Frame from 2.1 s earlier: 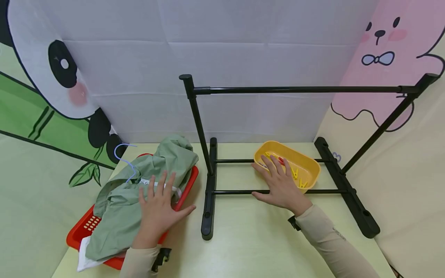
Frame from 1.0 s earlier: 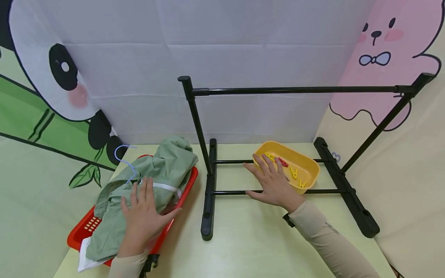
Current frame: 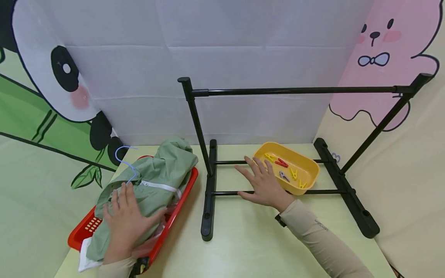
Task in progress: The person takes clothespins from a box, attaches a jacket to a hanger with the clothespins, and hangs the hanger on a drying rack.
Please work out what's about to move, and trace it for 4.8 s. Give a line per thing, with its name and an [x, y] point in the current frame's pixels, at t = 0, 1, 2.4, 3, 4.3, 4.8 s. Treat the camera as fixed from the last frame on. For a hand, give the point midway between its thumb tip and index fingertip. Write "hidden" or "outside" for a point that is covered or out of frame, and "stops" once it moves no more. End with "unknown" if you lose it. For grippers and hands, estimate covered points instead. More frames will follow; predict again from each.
left hand: [142, 196] [128, 204] [127, 212] [125, 214] [119, 214] [119, 215]

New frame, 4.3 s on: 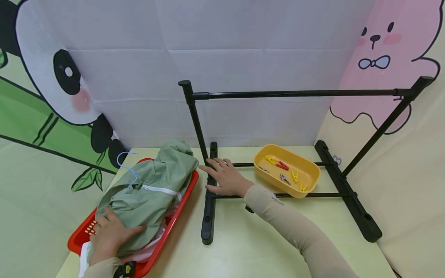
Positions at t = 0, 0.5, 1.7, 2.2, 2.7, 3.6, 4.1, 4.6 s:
left hand: [120, 216] [119, 218] [113, 209] [104, 207] stops
right hand: [197, 176] [193, 176] [191, 175] [188, 174] [186, 173] [181, 172] stops

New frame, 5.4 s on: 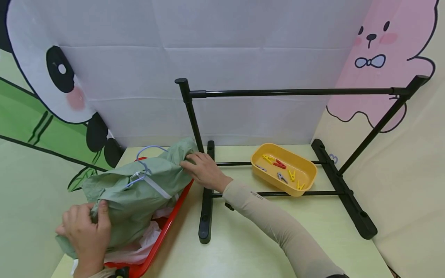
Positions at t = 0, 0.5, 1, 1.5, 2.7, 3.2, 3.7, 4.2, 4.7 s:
green jacket on a blue hanger: [133, 194] [134, 193] [135, 190] [134, 188] [137, 185] [140, 185] [142, 186] [145, 187] [149, 188]
left hand: [95, 204] [94, 200] [93, 195] [86, 191] [90, 182] [95, 180] [100, 180] [105, 180] [109, 181]
right hand: [177, 168] [177, 165] [176, 162] [175, 157] [181, 153] [185, 155] [188, 158] [192, 162] [194, 165]

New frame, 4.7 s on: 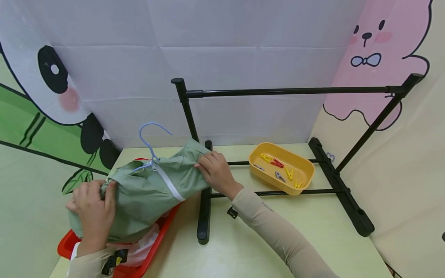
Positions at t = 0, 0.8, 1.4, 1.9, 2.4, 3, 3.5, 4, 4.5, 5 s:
green jacket on a blue hanger: [146, 190] [149, 190] [151, 190] [153, 190] [154, 190] [156, 189] [158, 189] [161, 188] stops
left hand: [105, 183] [104, 186] [106, 190] [114, 196] [114, 197] [115, 192] stops
right hand: [192, 166] [194, 168] [196, 167] [197, 167] [198, 167] [198, 168] [200, 168] [203, 168] stops

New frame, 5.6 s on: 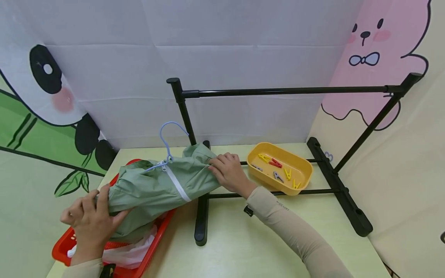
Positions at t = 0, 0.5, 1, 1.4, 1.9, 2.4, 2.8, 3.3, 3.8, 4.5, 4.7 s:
right hand: [204, 166] [211, 159] [221, 155] [228, 154] [235, 154] [243, 154] [247, 156] [252, 157] [255, 156] stops

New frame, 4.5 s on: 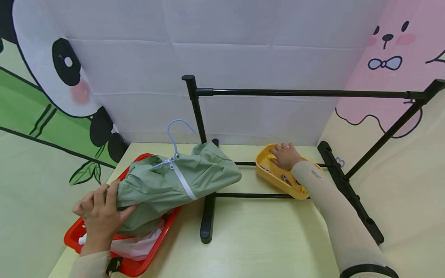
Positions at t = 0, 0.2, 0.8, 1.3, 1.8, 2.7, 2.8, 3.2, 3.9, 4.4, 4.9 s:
right hand: [264, 156] [265, 155] [266, 157] [268, 158] [268, 160] [268, 164] [268, 165] [268, 164] [268, 161] [269, 159] [270, 159]

